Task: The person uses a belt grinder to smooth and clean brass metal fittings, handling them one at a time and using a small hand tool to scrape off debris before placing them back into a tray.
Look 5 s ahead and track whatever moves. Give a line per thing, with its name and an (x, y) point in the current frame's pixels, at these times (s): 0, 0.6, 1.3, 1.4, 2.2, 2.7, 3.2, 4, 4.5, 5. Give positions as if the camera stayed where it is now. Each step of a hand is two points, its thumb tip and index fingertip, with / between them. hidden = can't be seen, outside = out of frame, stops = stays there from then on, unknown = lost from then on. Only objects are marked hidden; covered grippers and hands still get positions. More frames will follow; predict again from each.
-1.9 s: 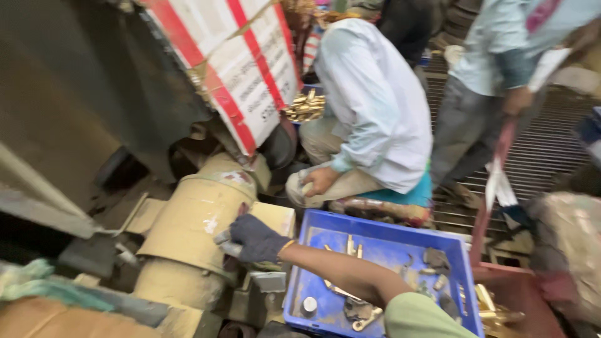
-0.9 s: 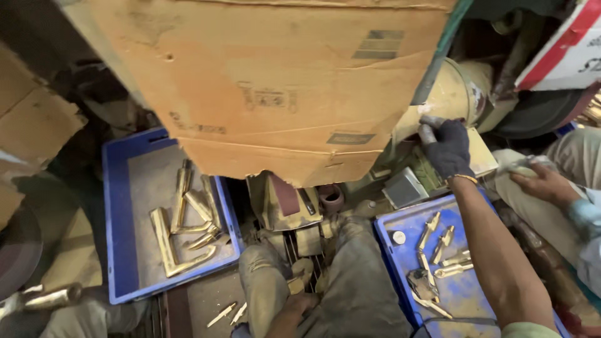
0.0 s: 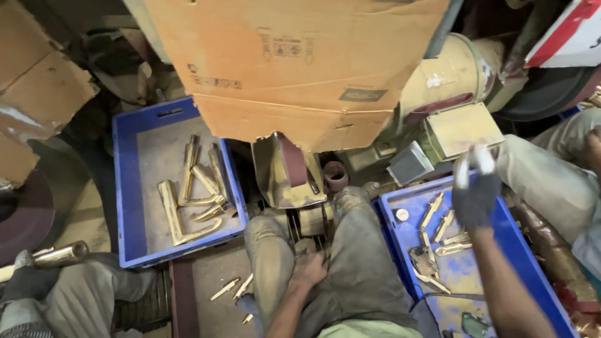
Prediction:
small worn grip pad: (423, 262) (413, 253) (384, 247) (383, 250) (374, 250) (364, 256) (346, 256) (302, 275) (308, 271) (330, 240)
straight brass fitting: (431, 210) (431, 210) (431, 210) (431, 210) (431, 210) (422, 221) (399, 244) (401, 227) (409, 223) (413, 220)
straight brass fitting: (443, 225) (443, 225) (443, 225) (443, 225) (454, 209) (437, 224) (414, 243) stops
straight brass fitting: (456, 238) (456, 238) (456, 238) (456, 238) (468, 218) (446, 237) (422, 258) (433, 257) stops
straight brass fitting: (454, 249) (454, 249) (454, 249) (454, 249) (466, 247) (463, 263) (454, 261) stops
left hand: (325, 264)/(322, 261) (320, 234)/(319, 232) (367, 233)/(371, 236) (361, 232)/(373, 240) (364, 228)/(384, 238) (355, 234)/(377, 244) (334, 241)/(351, 242) (286, 265)/(303, 256) (291, 259)/(309, 252) (327, 240)/(333, 234)
right hand: (459, 164)/(470, 156) (417, 257)/(427, 255) (405, 238)/(414, 222) (413, 234)/(422, 220) (439, 205)/(460, 212) (422, 234)/(436, 230) (421, 275)/(422, 264) (395, 233)/(406, 226) (405, 226)/(413, 216) (433, 220)/(437, 207)

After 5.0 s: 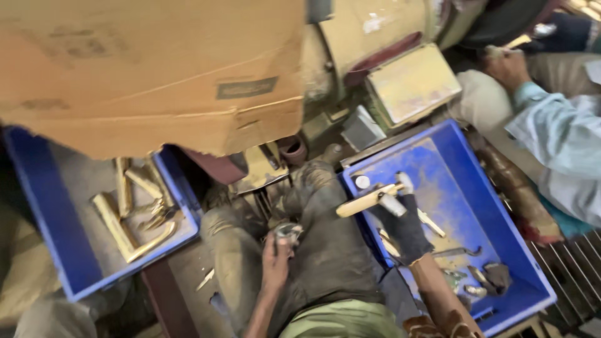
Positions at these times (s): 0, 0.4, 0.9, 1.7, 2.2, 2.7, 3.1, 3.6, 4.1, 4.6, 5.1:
small worn grip pad: (287, 235) (254, 236) (234, 224) (240, 209) (238, 207) (229, 205) (225, 204) (226, 205) (232, 203) (244, 200) (248, 230)
straight brass fitting: (368, 200) (277, 211) (251, 202) (246, 191) (245, 189) (242, 188) (242, 184) (246, 184) (244, 183) (252, 183) (262, 209)
left hand: (282, 237)/(289, 228) (265, 236)/(252, 222) (244, 228)/(227, 211) (251, 204)/(233, 203) (245, 202)/(233, 201) (235, 201)/(231, 201) (229, 198)/(232, 202) (224, 196)/(232, 195) (217, 194)/(232, 193) (227, 190)/(240, 191) (237, 222)/(249, 213)
right hand: (388, 199)/(391, 183) (291, 200)/(289, 181) (267, 183)/(258, 181) (253, 174)/(245, 171) (254, 172)/(250, 174) (252, 170)/(251, 172) (255, 169)/(255, 171) (257, 170)/(256, 172) (261, 173)/(264, 162) (259, 180)/(263, 167) (275, 208)/(275, 187)

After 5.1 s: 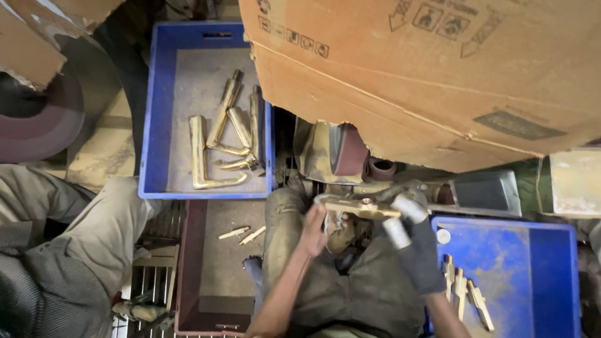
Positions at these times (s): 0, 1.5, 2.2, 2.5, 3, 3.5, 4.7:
small worn grip pad: (331, 216) (340, 185) (332, 185) (345, 188) (337, 193) (341, 187) (342, 187)
straight brass fitting: (360, 207) (356, 174) (347, 173) (363, 175) (360, 183) (359, 176) (358, 172)
left hand: (326, 204)/(337, 201) (331, 172)/(342, 177) (322, 173)/(332, 178) (337, 175)/(347, 177) (338, 190)/(344, 182) (336, 178)/(343, 177) (336, 177)/(344, 178)
right hand: (386, 218)/(393, 197) (373, 176)/(372, 171) (363, 171)/(363, 166) (382, 179)/(383, 169) (380, 188)/(379, 177) (374, 181)/(372, 177) (378, 175)/(378, 167)

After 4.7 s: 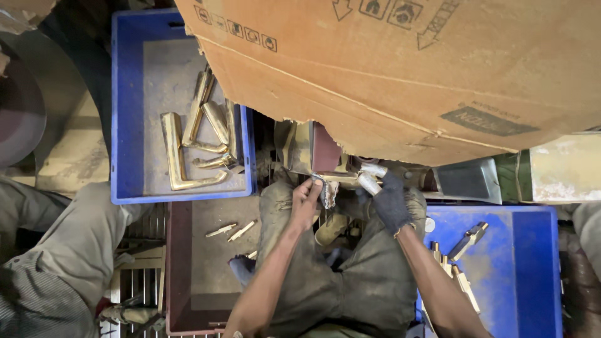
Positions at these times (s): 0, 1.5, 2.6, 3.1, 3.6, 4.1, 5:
small worn grip pad: (327, 192) (322, 191) (316, 188) (313, 193) (311, 188) (318, 235) (339, 242)
straight brass fitting: (342, 177) (335, 176) (329, 173) (325, 179) (327, 175) (343, 241) (365, 219)
left hand: (320, 182)/(329, 182) (313, 180)/(323, 181) (304, 181)/(312, 180) (302, 181)/(311, 184) (301, 178)/(312, 180) (320, 231)/(331, 224) (351, 249)/(349, 231)
right hand: (362, 179)/(362, 171) (356, 172)/(353, 169) (350, 171)/(348, 167) (343, 172)/(341, 170) (342, 172)/(340, 172) (367, 263)/(364, 238) (367, 241)/(375, 208)

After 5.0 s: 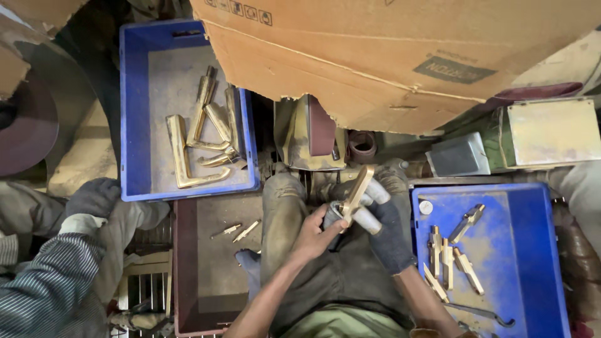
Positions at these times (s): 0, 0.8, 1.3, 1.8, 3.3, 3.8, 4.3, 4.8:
small worn grip pad: (333, 218) (323, 186) (324, 184) (315, 196) (203, 253) (245, 215) (294, 212) (326, 207)
straight brass fitting: (357, 194) (333, 180) (334, 179) (328, 191) (228, 240) stops
straight brass fitting: (435, 249) (435, 249) (435, 249) (435, 249) (435, 249) (442, 230) (468, 251) (352, 197)
left hand: (345, 223)/(343, 208) (322, 172)/(337, 173) (321, 168)/(336, 168) (311, 180)/(327, 182) (206, 241)/(211, 245) (236, 210)/(246, 219) (284, 205)/(295, 206) (332, 212)/(326, 193)
right hand: (358, 210)/(364, 180) (348, 159)/(347, 151) (346, 159)/(345, 157) (347, 169)/(342, 164) (433, 253)/(431, 243) (436, 229)/(446, 220) (490, 255)/(505, 249) (386, 190)/(380, 179)

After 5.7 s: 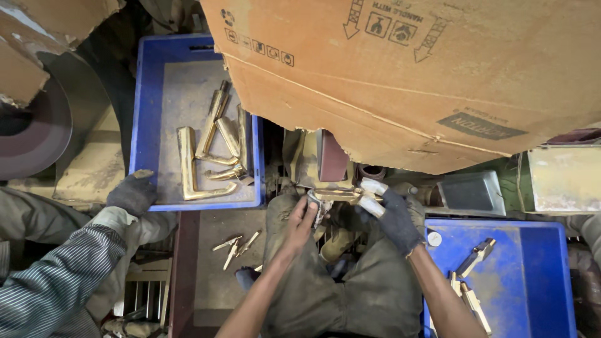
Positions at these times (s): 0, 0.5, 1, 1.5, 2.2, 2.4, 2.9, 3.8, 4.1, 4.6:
small worn grip pad: (318, 207) (329, 202) (324, 199) (320, 198) (316, 198) (315, 198) (337, 200) (320, 212) (327, 211) (334, 209)
straight brass fitting: (338, 195) (345, 193) (339, 189) (336, 188) (332, 186) (331, 187) (357, 191) (342, 202) (342, 197) (344, 195)
left hand: (313, 204)/(322, 198) (323, 191)/(333, 193) (319, 188)/(327, 190) (314, 187)/(322, 189) (309, 186)/(318, 189) (308, 187)/(317, 189) (332, 188)/(340, 189) (330, 216)/(320, 199) (338, 211)/(325, 195) (345, 209)/(330, 200)
right hand: (364, 199)/(360, 189) (366, 197)/(365, 189) (359, 188)/(359, 183) (354, 187)/(355, 183) (348, 182)/(349, 178) (347, 183)/(348, 179) (376, 190)/(376, 183) (365, 189)/(358, 183) (360, 182)/(350, 179) (355, 180)/(350, 181)

